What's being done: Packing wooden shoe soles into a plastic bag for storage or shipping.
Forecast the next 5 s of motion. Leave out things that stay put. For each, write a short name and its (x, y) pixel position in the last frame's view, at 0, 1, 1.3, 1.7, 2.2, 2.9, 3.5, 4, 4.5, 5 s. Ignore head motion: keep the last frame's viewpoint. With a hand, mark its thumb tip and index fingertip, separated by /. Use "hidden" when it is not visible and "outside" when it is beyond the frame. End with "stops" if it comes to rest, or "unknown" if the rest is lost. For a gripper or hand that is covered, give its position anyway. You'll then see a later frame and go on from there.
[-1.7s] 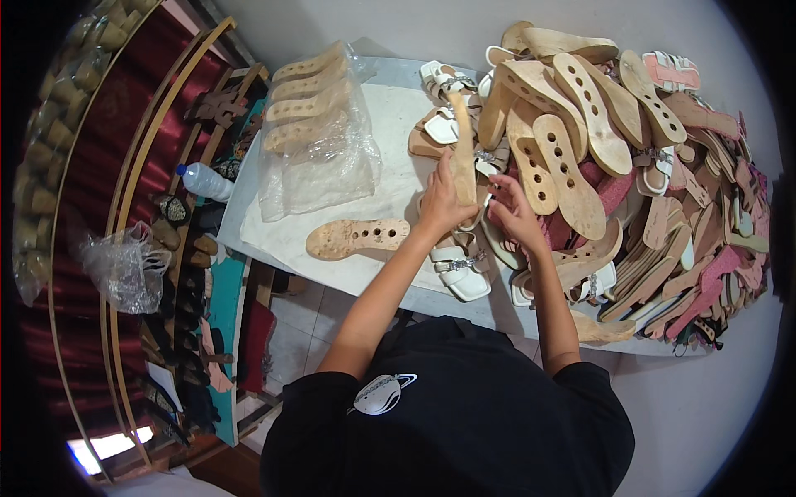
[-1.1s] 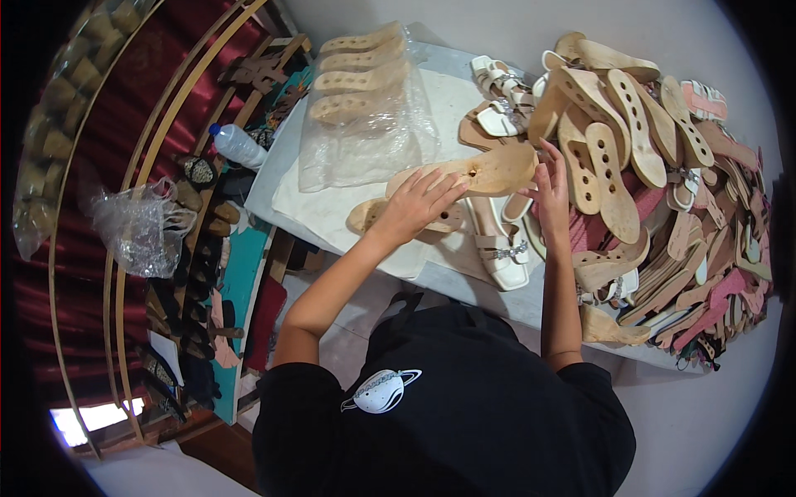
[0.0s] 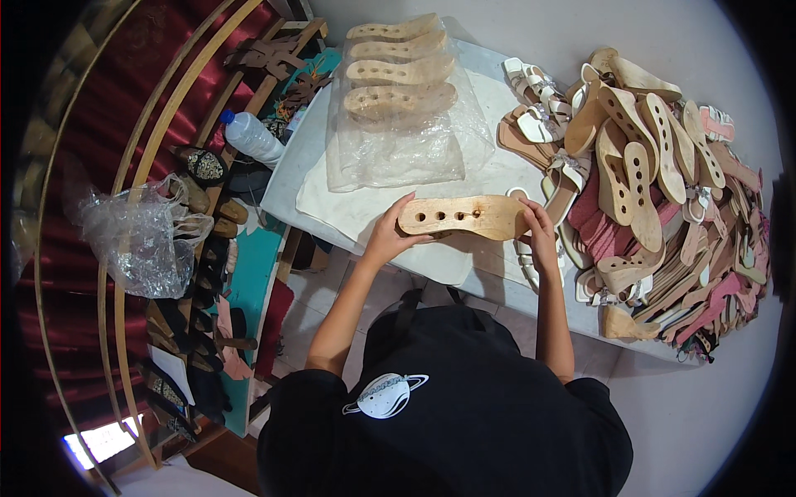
wooden wedge sole with a dark knot: (463, 216) (461, 219) (458, 220) (456, 219) (464, 196) (439, 168) (407, 144) (406, 138) (411, 142) (405, 134)
wooden wedge sole with four holes: (445, 235) (445, 235) (445, 235) (444, 237) (444, 212) (417, 178) (396, 162) (399, 156) hidden hidden
left hand: (428, 241)/(413, 195) (422, 245)/(397, 193) (411, 252)/(390, 191) (413, 248)/(395, 198) (395, 217)/(387, 184) (360, 145)/(366, 130) (350, 160)/(359, 154) (341, 168)/(348, 163) (346, 175)/(353, 164) (368, 159)/(375, 144)
right hand: (527, 212)/(519, 202) (515, 228)/(519, 207) (495, 258)/(514, 211) (479, 246)/(487, 214) (483, 228)/(494, 202) (459, 200)/(475, 173) (430, 168)/(437, 144) (432, 162)/(433, 144) (432, 165)/(431, 152) (450, 183)/(456, 169)

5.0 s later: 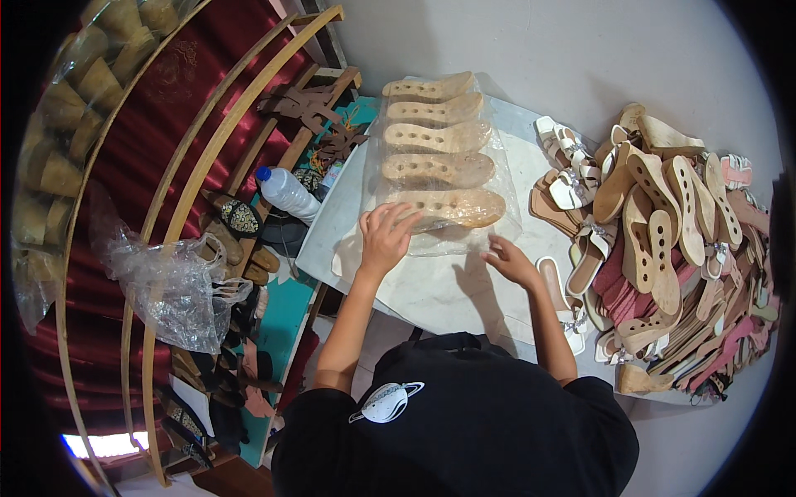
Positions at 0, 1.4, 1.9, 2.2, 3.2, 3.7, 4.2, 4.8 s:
left hand: (409, 230)/(417, 217) (442, 262)/(442, 247) (433, 239)/(436, 234) (440, 240)/(442, 233) (439, 226)/(443, 222) (433, 239)/(436, 229) (425, 231)/(429, 223) (437, 236)/(436, 230)
right hand: (485, 252)/(491, 237) (491, 241)/(483, 232) (471, 250)/(468, 230) (456, 241)/(454, 227) (463, 230)/(456, 219) (467, 239)/(462, 231) (451, 258)/(452, 247) (443, 213)/(440, 226)

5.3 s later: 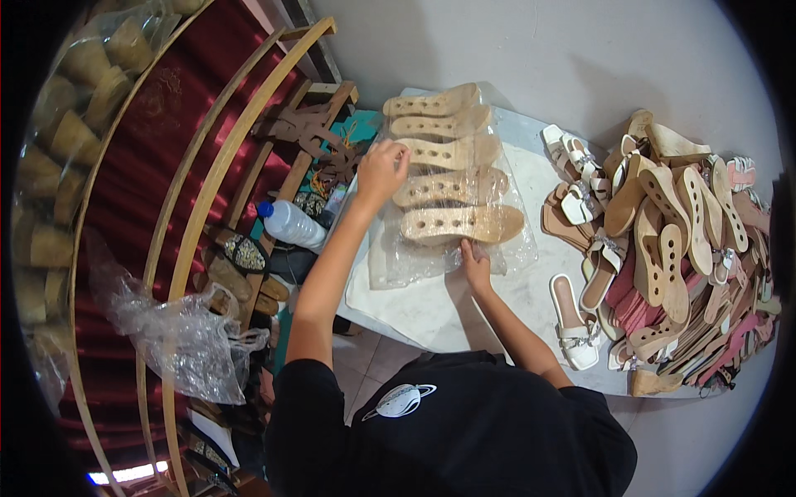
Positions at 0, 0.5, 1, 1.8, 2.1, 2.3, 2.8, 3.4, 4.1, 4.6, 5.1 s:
wooden wedge sole with a dark knot: (461, 224) (463, 235) (465, 239) (511, 221) (511, 230) (508, 227) (517, 241) (525, 243) (530, 235) (526, 240) (535, 243)
clear plastic bag of wooden soles: (450, 178) (450, 181) (452, 182) (454, 182) (459, 187) (455, 185) (464, 192) (468, 199) (461, 196) (461, 198) (464, 209)
left hand: (410, 154)/(405, 154) (419, 107)/(418, 104) (417, 103)/(411, 110) (393, 113)/(388, 124) (401, 134)/(399, 144) (397, 133)/(398, 141) (397, 142)/(393, 149) (398, 139)/(404, 148) (396, 147)/(403, 163) (392, 154)/(400, 169) (384, 167)/(397, 182)
right hand: (462, 242)/(457, 244) (466, 255)/(461, 265) (467, 261)/(463, 267) (524, 240)/(516, 241) (530, 245)/(526, 243) (535, 243)/(532, 240) (538, 244)/(530, 238) (557, 244)/(540, 234) (553, 228)/(533, 221) (548, 236)/(538, 232) (550, 242)/(543, 244)

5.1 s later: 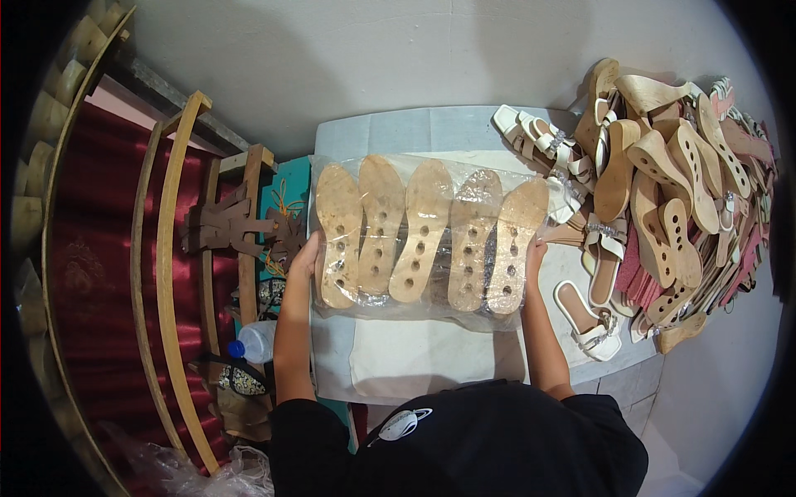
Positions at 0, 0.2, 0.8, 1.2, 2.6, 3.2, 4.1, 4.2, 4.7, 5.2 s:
wooden wedge sole with a dark knot: (515, 245) (506, 243) (505, 243) (514, 246) (493, 233) (489, 230) (494, 232) (494, 234) (492, 232) (496, 240)
left hand: (323, 228)/(343, 235) (313, 239)/(332, 244) (317, 236)/(336, 241) (324, 239)/(341, 240) (481, 329)/(475, 321) (479, 301)/(485, 301) (289, 283)/(294, 287) (302, 274)/(314, 272) (318, 254)/(324, 252) (310, 261)/(316, 256)
right hand: (528, 231)/(521, 232) (519, 225)/(505, 232) (525, 219)/(499, 224) (540, 221)/(510, 223) (507, 219)/(492, 220) (499, 218)/(502, 231) (490, 223)/(475, 226) (492, 220)/(476, 221) (502, 212)/(478, 216) (501, 222)/(485, 224)

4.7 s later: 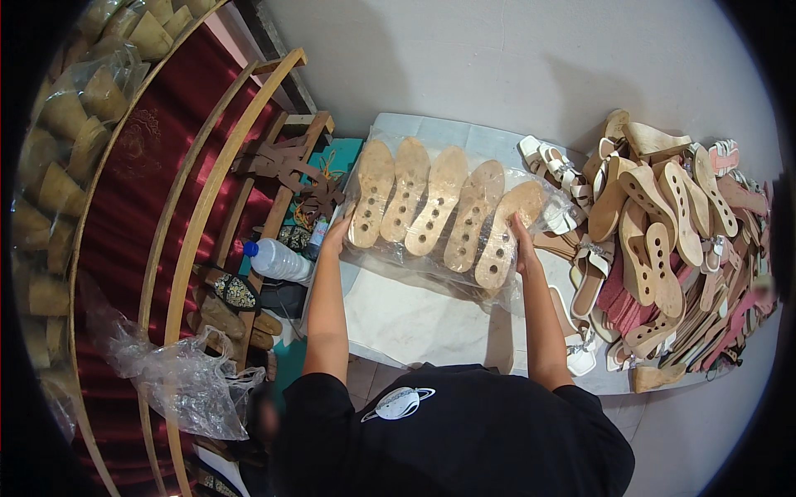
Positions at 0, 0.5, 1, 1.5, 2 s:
left hand: (355, 209)/(358, 214) (346, 212)/(351, 213) (353, 188)/(361, 195) (370, 179)/(380, 192) (353, 173)/(373, 181)

